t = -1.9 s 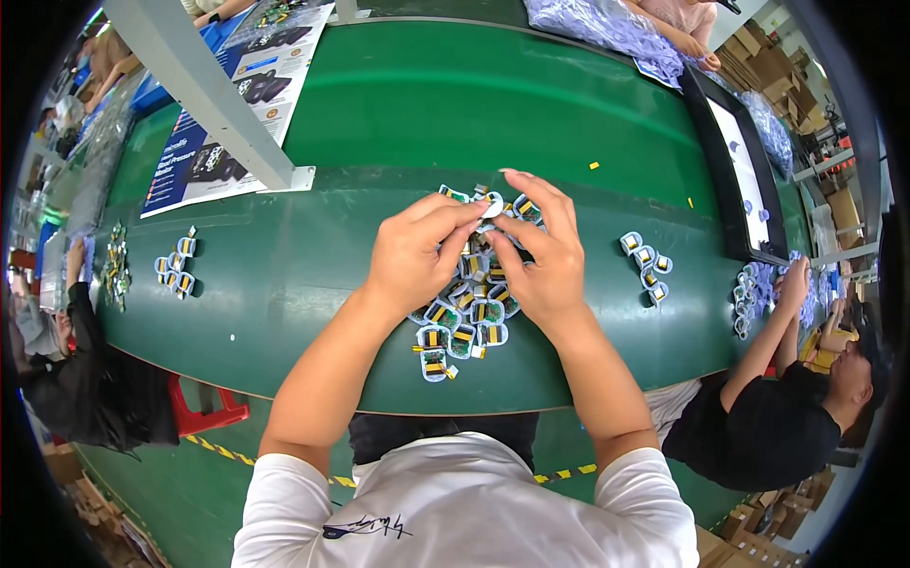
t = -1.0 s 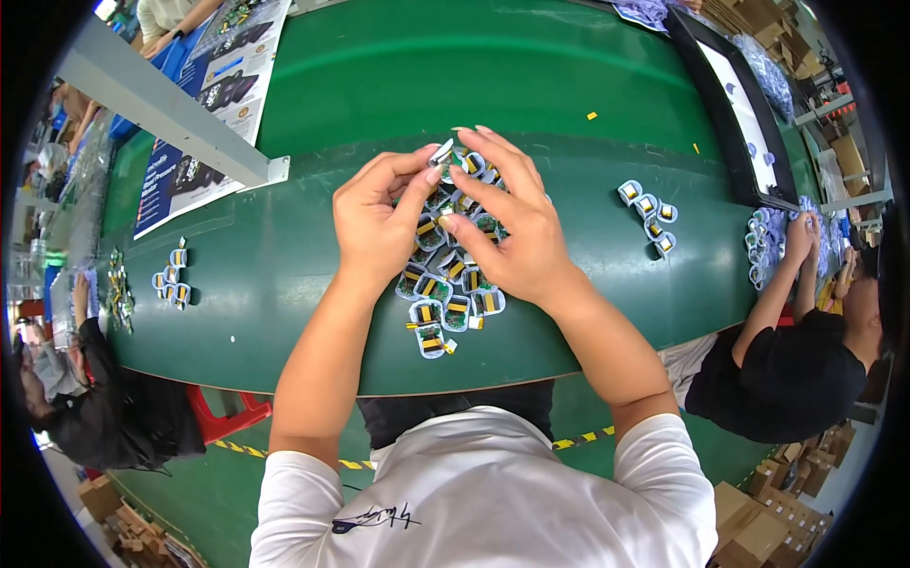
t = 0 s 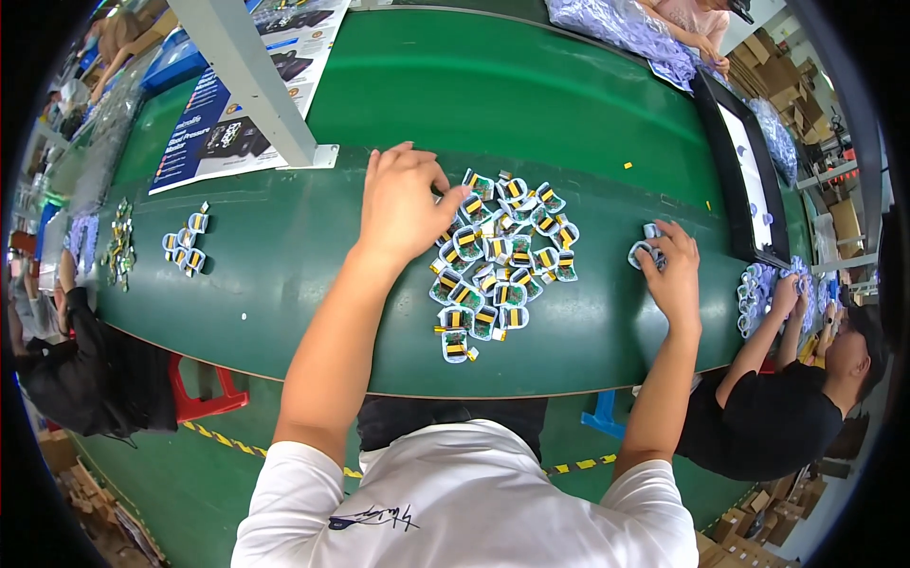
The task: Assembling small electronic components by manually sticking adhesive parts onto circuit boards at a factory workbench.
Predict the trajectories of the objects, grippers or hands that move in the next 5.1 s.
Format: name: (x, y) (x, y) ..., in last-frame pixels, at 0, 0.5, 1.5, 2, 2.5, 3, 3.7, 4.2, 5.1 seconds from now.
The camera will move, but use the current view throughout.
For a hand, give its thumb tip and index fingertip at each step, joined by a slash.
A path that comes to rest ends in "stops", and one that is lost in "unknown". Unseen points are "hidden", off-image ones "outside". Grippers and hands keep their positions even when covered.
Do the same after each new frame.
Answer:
white casing with circuit board: (478, 186) (478, 182) (515, 206) (510, 212) (505, 189) (503, 197) (496, 196) (516, 221) (509, 217)
left hand: (460, 190)/(435, 191) (473, 181)/(460, 172) (489, 203)/(495, 189) (487, 204)/(505, 194) (491, 204)/(499, 178) (498, 201)/(504, 201) (492, 198)/(498, 200) (508, 220)/(508, 213) (498, 215)/(503, 202)
right hand: (644, 252)/(651, 241) (551, 202)/(550, 177) (512, 237)/(502, 220) (573, 177)/(582, 156) (554, 190)/(557, 167) (514, 221)/(510, 192) (504, 222)/(502, 193) (527, 218)/(522, 212) (518, 221)/(514, 213)

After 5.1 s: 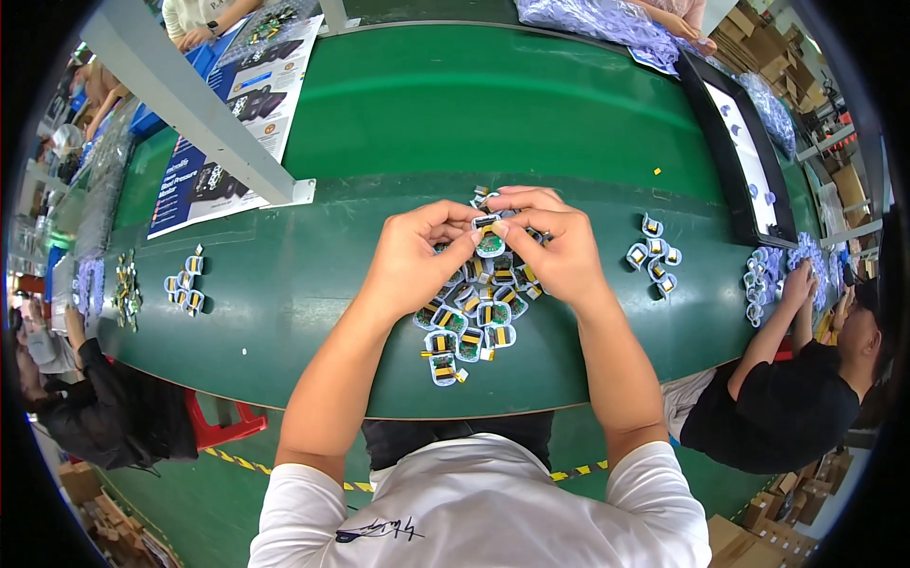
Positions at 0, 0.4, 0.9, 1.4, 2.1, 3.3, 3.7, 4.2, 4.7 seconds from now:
white casing with circuit board: (488, 234) (483, 241) (464, 209) (463, 225) (483, 220) (479, 213) (477, 213) (475, 215) (482, 221)
yellow adhesive backing strip: (486, 229) (530, 201) (576, 172) (614, 149) stops
left hand: (476, 234)/(481, 219) (473, 238)/(478, 230) (457, 212)/(459, 205) (461, 218)/(465, 209) (472, 221)/(478, 204) (470, 220)/(473, 204) (465, 215)/(469, 200) (468, 217)/(470, 201) (468, 220)/(476, 206)
right hand: (497, 237)/(493, 229) (492, 237)/(493, 230) (540, 173)/(541, 163) (473, 257)/(471, 245) (498, 224)/(497, 213) (502, 228)/(507, 215) (493, 239)/(499, 223) (491, 241)/(493, 227) (484, 242)/(486, 228)

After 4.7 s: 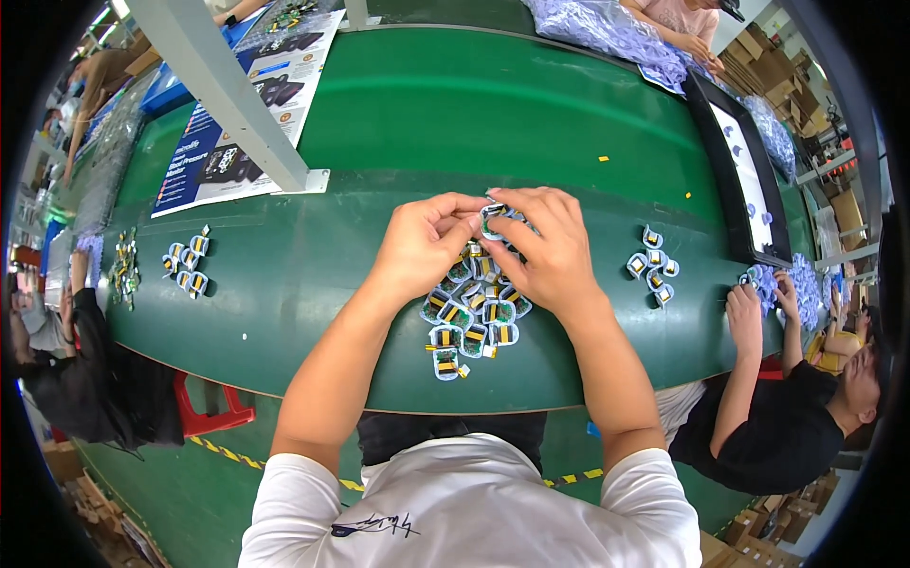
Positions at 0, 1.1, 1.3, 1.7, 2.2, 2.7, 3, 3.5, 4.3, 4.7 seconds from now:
white casing with circuit board: (495, 222) (626, 257) stops
white casing with circuit board: hidden (464, 215) (477, 220) (490, 221) (486, 224) (481, 209) (481, 212) (482, 217) (480, 219) (488, 225)
left hand: (480, 221)/(488, 208) (455, 213)/(451, 201) (471, 218)/(472, 210) (469, 228)/(477, 223) (468, 221)/(482, 208) (470, 215)/(476, 201) (475, 209)/(479, 208) (477, 216)/(478, 216) (474, 218)/(474, 219) (478, 222)/(475, 229)
right hand: (494, 243)/(497, 228) (505, 217)/(511, 183) (490, 222)/(493, 208) (481, 245)/(477, 221) (546, 198)/(543, 186) (524, 218)/(520, 202) (496, 237)/(489, 210) (488, 237)/(489, 216) (480, 241)/(487, 215) (505, 225)/(500, 214)

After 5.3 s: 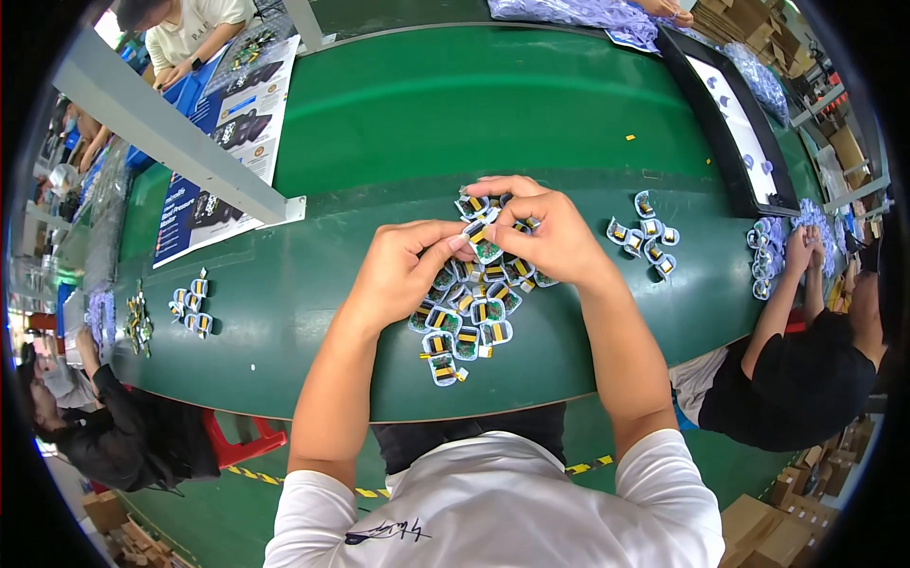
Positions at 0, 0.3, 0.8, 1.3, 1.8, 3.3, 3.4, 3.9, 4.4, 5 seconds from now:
white casing with circuit board: (482, 240) (482, 243) (482, 244) (463, 234) (458, 226) (462, 229) (463, 229) (467, 232) (458, 216) (463, 205)
yellow adhesive backing strip: (479, 236) (476, 239) (477, 241) (458, 228) hidden (565, 150) stops
left hand: (457, 239)/(472, 230) (458, 241)/(470, 233) (461, 245)/(472, 236) (455, 230)/(461, 220) (453, 226)/(459, 217) (454, 228)/(465, 212) (455, 229)/(467, 214) (459, 232)/(469, 218) (453, 224)/(459, 205) (450, 222)/(459, 200)
right hand: (491, 236)/(501, 242) (487, 239)/(500, 244) (490, 241)/(502, 245) (480, 234)/(482, 232) (492, 191)/(492, 188) (481, 231)/(480, 216) (481, 230)/(481, 219) (481, 228)/(484, 221) (488, 223)/(482, 207) (472, 233)/(471, 217)

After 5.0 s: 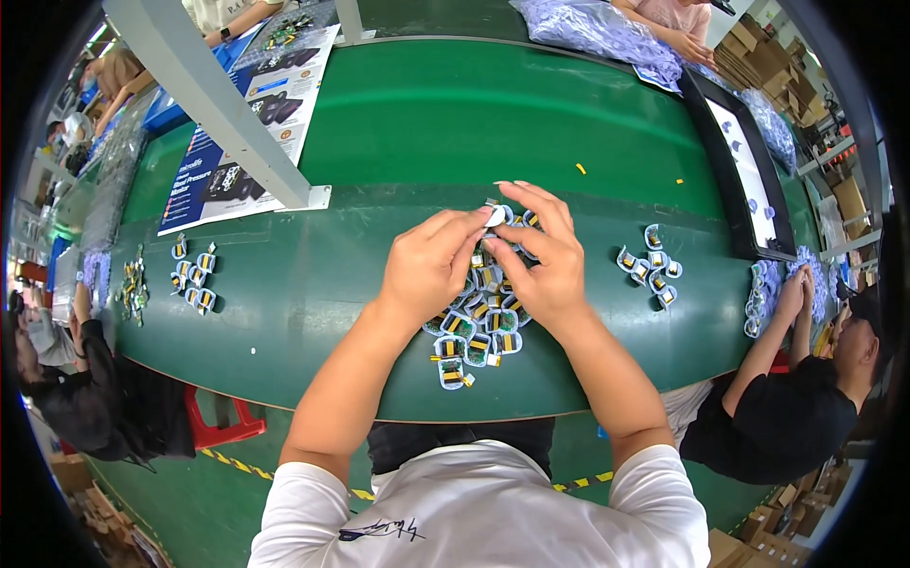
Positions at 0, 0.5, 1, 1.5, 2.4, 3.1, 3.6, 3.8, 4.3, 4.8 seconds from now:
white casing with circuit board: (495, 216) (497, 222) (616, 261) (637, 250) stops
white casing with circuit board: hidden hidden (421, 255) (454, 233) (479, 251) (477, 255) (473, 248) (474, 249) (483, 262) (495, 269)
left hand: (476, 231)/(488, 211) (477, 227)/(483, 206) (450, 256)/(442, 245) (454, 236)/(453, 225) (460, 244)/(472, 230) (464, 249)/(476, 233) (470, 247)/(478, 245) (468, 248)/(479, 249) (478, 261)/(487, 262) (468, 266)/(486, 256)
right hand: (495, 244)/(496, 228) (529, 220)/(510, 190) (609, 255)/(617, 245) (552, 229)/(548, 202) (483, 273)/(482, 237) (485, 276)/(492, 239) (488, 268)/(484, 245) (481, 270)/(477, 247) (500, 252)/(497, 239) (505, 262)/(509, 260)

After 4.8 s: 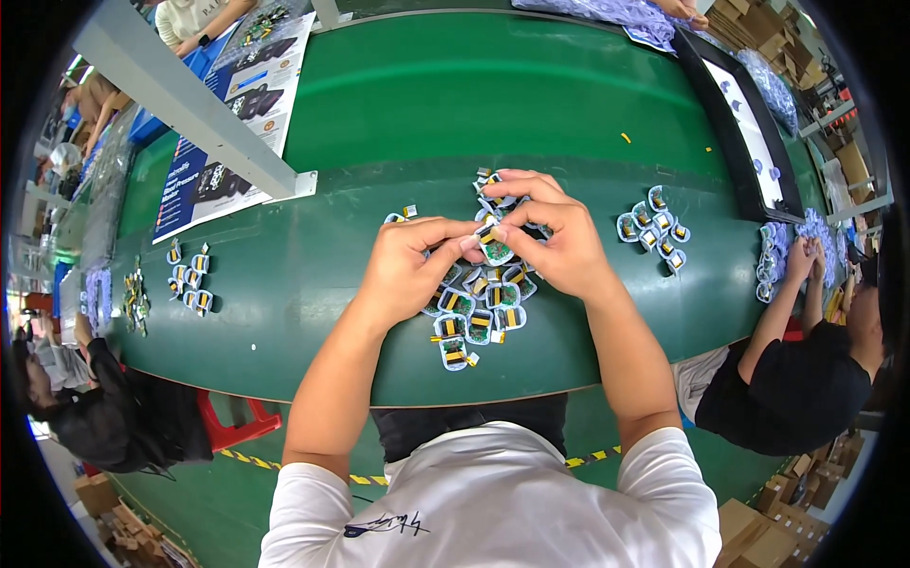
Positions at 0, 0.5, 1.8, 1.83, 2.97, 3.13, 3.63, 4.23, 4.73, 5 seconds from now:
white casing with circuit board: (492, 241) (481, 242) (439, 198) (442, 201) (461, 222) (465, 224) (463, 223) (456, 208) (452, 203) (473, 214)
yellow adhesive backing strip: (488, 237) (474, 238) (538, 126) stops
left hand: (464, 240)/(482, 228) (467, 240)/(474, 225) (425, 203)/(429, 186) (427, 205)/(431, 187) (449, 224)/(459, 203) (451, 226)/(460, 207) (453, 230)/(458, 210) (446, 223)/(451, 202) (439, 215)/(440, 195) (454, 220)/(449, 188)
right hand: (502, 234)/(505, 231) (493, 235)/(491, 238) (479, 201)/(470, 202) (479, 202)/(470, 200) (480, 221)/(478, 211) (481, 220)/(479, 213) (475, 223)/(479, 215) (466, 235)/(469, 216) (479, 230)/(460, 207) (508, 207)/(498, 176)

